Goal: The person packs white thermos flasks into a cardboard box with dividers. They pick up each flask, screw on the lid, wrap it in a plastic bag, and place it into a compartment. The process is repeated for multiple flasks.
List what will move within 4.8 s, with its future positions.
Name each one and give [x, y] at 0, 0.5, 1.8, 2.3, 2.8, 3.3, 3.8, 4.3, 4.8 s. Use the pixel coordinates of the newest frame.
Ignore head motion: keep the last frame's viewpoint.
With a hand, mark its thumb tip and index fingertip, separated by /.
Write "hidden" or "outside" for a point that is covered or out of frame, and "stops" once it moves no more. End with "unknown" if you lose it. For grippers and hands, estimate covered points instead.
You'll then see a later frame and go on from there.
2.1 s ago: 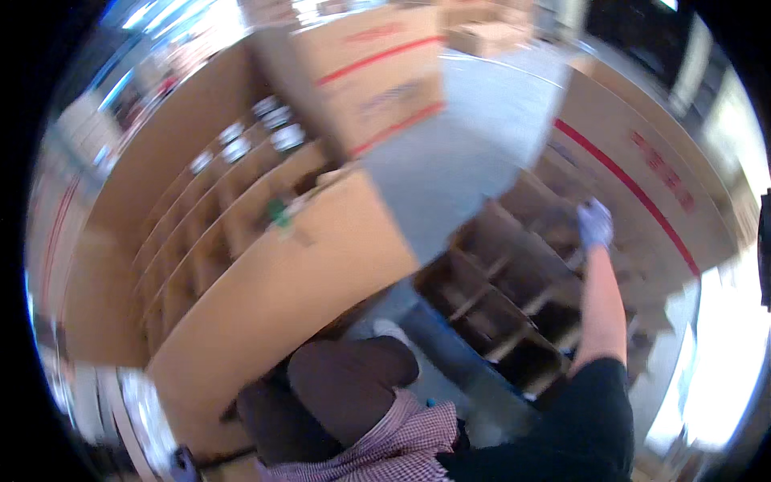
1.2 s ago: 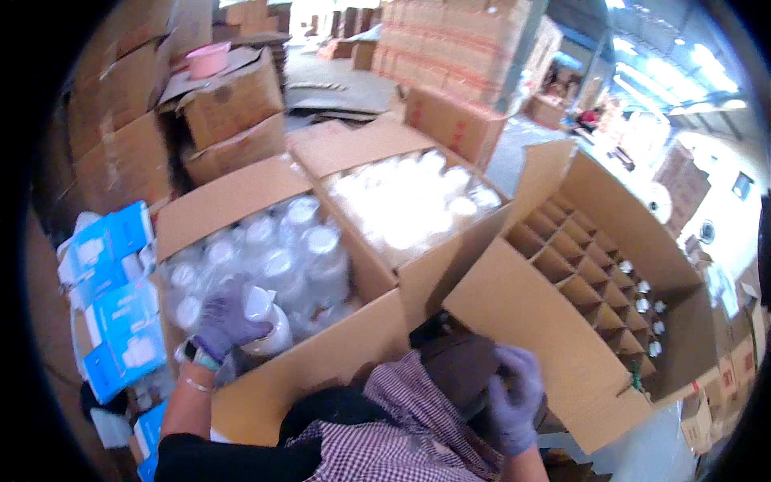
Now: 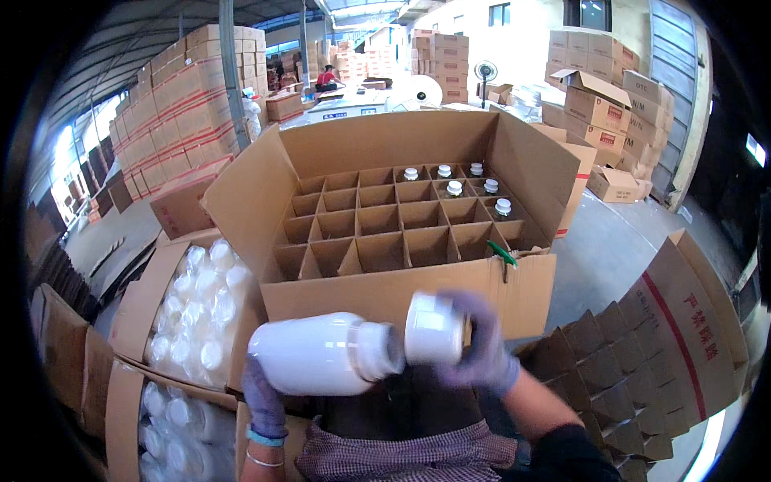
white thermos flask with handle: [320, 354] [305, 370] [419, 383] [426, 376] [503, 376] [398, 430] [380, 392] [362, 440] [358, 472]
white cup-shaped flask lid: [434, 329] [452, 220] stops
silver glass liner with white stopper: [502, 208] [502, 208] [502, 208] [504, 210] [442, 320] [346, 459] [369, 444] [406, 416] [382, 457]
left hand: [246, 362]/[266, 349] [245, 401]/[236, 377] [431, 219]/[412, 208] [513, 208]/[499, 189] [413, 341]/[396, 217] [349, 479]/[333, 438] [351, 414]/[334, 375] [398, 453]/[363, 387] [378, 456]/[347, 387]
right hand: [432, 361]/[454, 304] [384, 348]/[382, 323] [445, 422]/[457, 388] [453, 413]/[459, 376] [564, 362]/[559, 340] [447, 379]/[441, 365] [455, 390]/[467, 343] [387, 455]/[405, 386] outside/[361, 457]

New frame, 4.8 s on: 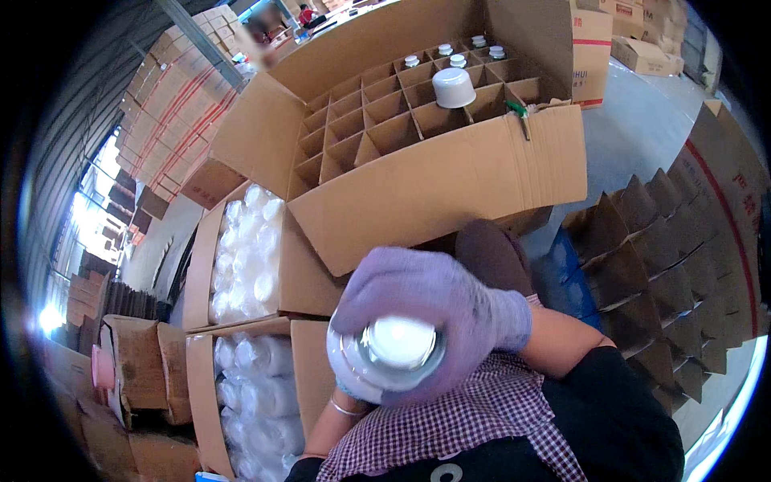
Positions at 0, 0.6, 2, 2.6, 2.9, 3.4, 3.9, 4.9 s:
white thermos flask with handle: [367, 358] [335, 260] [433, 288] [433, 295] [433, 295] [433, 295] [433, 295] [426, 295]
white flask base with black center: hidden hidden hidden [370, 208] [366, 243] [391, 217] [394, 231] [411, 251]
silver glass liner with white stopper: [400, 341] [372, 225] [440, 270] hidden hidden hidden hidden hidden
left hand: [408, 345]/[373, 276] [304, 300]/[325, 276] [447, 286]/[432, 275] [373, 245]/[369, 203] [354, 258]/[357, 213] [406, 260]/[403, 204] [390, 267]/[383, 228] [375, 273]/[372, 274]
right hand: [388, 398]/[343, 329] [459, 100]/[441, 80] [401, 177]/[406, 172] [379, 227]/[360, 189] [378, 235]/[371, 199] [386, 218]/[380, 185] [425, 197]/[418, 179] [454, 302]/[425, 292]

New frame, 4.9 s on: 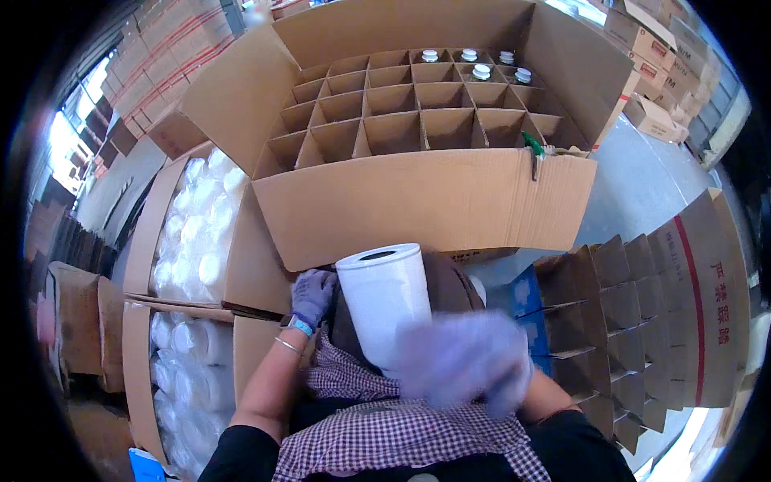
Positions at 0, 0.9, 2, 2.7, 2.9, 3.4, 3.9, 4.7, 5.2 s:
white thermos flask with handle: [385, 306] [408, 345] [425, 373] [435, 351] [389, 314] [400, 309] stops
white flask base with black center: [378, 255] [413, 308] [442, 358] [455, 320] [380, 265] [399, 258] stops
green-handled tool: [534, 147] [534, 147] [423, 334] [457, 277] [476, 99] hidden hidden [539, 147] [539, 147]
clear plastic bag: hidden hidden hidden hidden hidden [238, 474] [142, 395] [353, 154] [399, 200]
left hand: [337, 272]/[332, 272] [373, 364]/[374, 321] [399, 347]/[424, 325] [400, 388]/[379, 324] [381, 344]/[377, 301] [231, 461]/[217, 464] [104, 400]/[104, 373] [277, 185]/[294, 159] [347, 253]/[344, 255]
right hand: [427, 338]/[398, 322] [393, 301]/[376, 254] [482, 390]/[455, 387] [448, 290]/[460, 285] [473, 122]/[480, 115] [552, 127]/[559, 110] [440, 232]/[422, 186] [389, 183]/[401, 181] [449, 261]/[448, 250]

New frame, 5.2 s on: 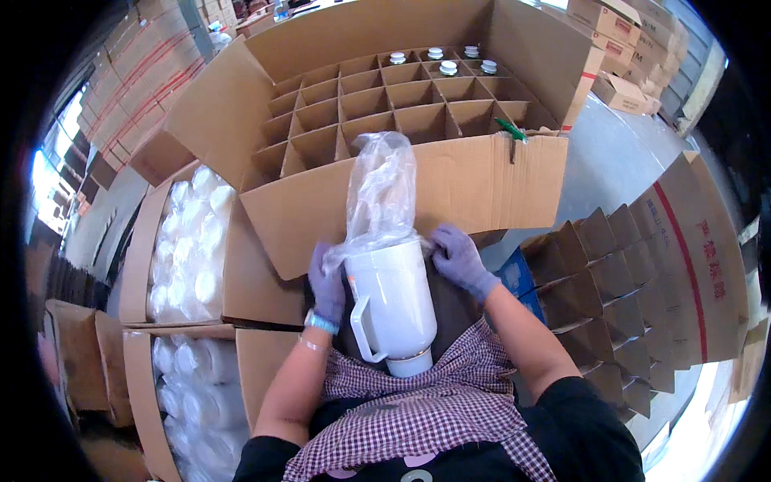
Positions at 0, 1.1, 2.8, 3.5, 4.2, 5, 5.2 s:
white thermos flask with handle: [393, 301] [690, 301] hidden hidden hidden hidden hidden
clear plastic bag: [381, 199] [683, 305] hidden hidden hidden hidden hidden
white thermos flask with handle: hidden hidden [406, 332] [298, 258] [366, 268] [398, 295] [379, 313]
white cup-shaped flask lid: hidden hidden [453, 302] [458, 94] [449, 96] stops
left hand: [337, 256]/[334, 258] [445, 308]/[446, 291] [353, 406]/[329, 366] [230, 289]/[249, 264] [264, 296]/[300, 276] [346, 113]/[324, 109] [423, 56]/[405, 48]
right hand: [437, 251]/[434, 242] [680, 349]/[694, 349] [432, 334]/[448, 267] [449, 102]/[452, 72] [436, 291]/[425, 229] [461, 313]/[477, 266] [457, 298]/[472, 256]

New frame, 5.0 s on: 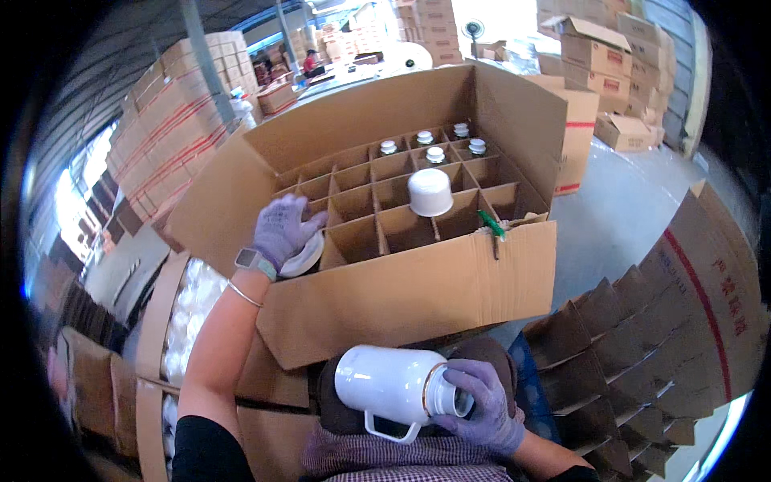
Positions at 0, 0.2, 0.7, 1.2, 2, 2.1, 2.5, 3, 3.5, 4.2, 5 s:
white thermos flask with handle: [395, 386] [414, 361] [433, 335] [478, 394] [333, 427] [323, 442] outside [301, 445] [291, 389] [311, 450] [347, 426]
white cup-shaped flask lid: [430, 193] [430, 193] [430, 193] [430, 193] [430, 193] [430, 193] [430, 193] [430, 193] [390, 223] [378, 343] [368, 470]
silver glass liner with white stopper: [435, 155] [435, 155] [428, 143] [338, 400] [352, 450] [354, 455] [360, 474] [358, 415] [358, 371] [352, 426] hidden
left hand: [329, 220]/[310, 213] [401, 150]/[385, 141] [419, 137]/[405, 118] [351, 392]/[304, 292] [341, 421]/[329, 391] [336, 425]/[331, 389] [341, 453]/[346, 410] [275, 418]/[304, 395] [239, 400]/[259, 378] outside [355, 326]/[337, 310]
right hand: [434, 418]/[446, 378] [431, 404]/[444, 367] [449, 397]/[465, 358] [548, 351]/[537, 322] [430, 390]/[439, 352] [397, 430]/[407, 378] outside/[322, 475] outside [400, 230]/[383, 196] [402, 380]/[363, 384] [393, 399]/[390, 364]

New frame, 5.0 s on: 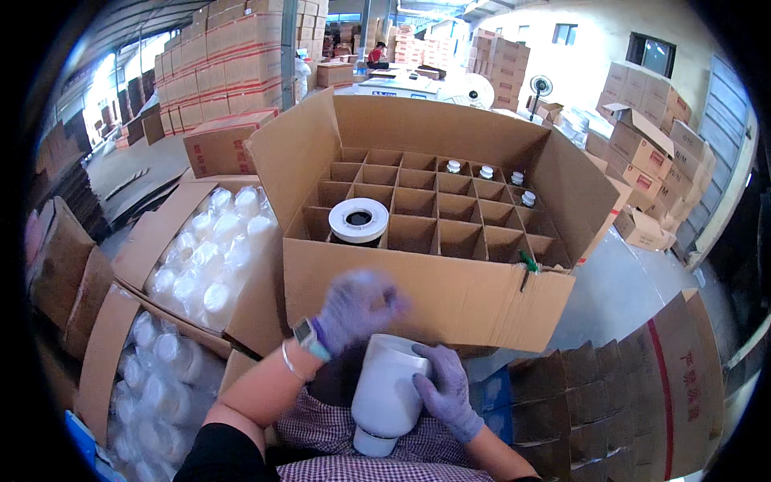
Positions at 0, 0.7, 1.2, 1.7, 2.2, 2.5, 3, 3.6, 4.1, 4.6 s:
white thermos flask with handle: [390, 388] [403, 373] [403, 373] [403, 373] [395, 361] [396, 371] [388, 383] [395, 438] [404, 422] [386, 398]
white cup-shaped flask lid: [375, 441] hidden hidden [385, 428] [385, 421] [384, 429] [383, 441] hidden hidden [368, 447]
white flask base with black center: [358, 219] [411, 282] [417, 297] [396, 295] [391, 341] [386, 356] [383, 342] [397, 361] [409, 376] [399, 360]
left hand: [408, 304]/[392, 285] [420, 323]/[412, 290] [410, 344]/[411, 288] [390, 319]/[396, 292] [371, 330]/[384, 339] [382, 365]/[392, 353] [360, 338]/[357, 326] [363, 430]/[376, 392] [369, 420]/[374, 385] [362, 412]/[357, 376]
right hand: [412, 381]/[420, 348] [408, 298]/[425, 261] [411, 298]/[417, 267] [439, 292]/[433, 281] [417, 341]/[401, 341] [410, 342]/[389, 341] [406, 361]/[398, 343] [369, 440]/[350, 393] [386, 400]/[371, 362] [509, 242]/[515, 239]

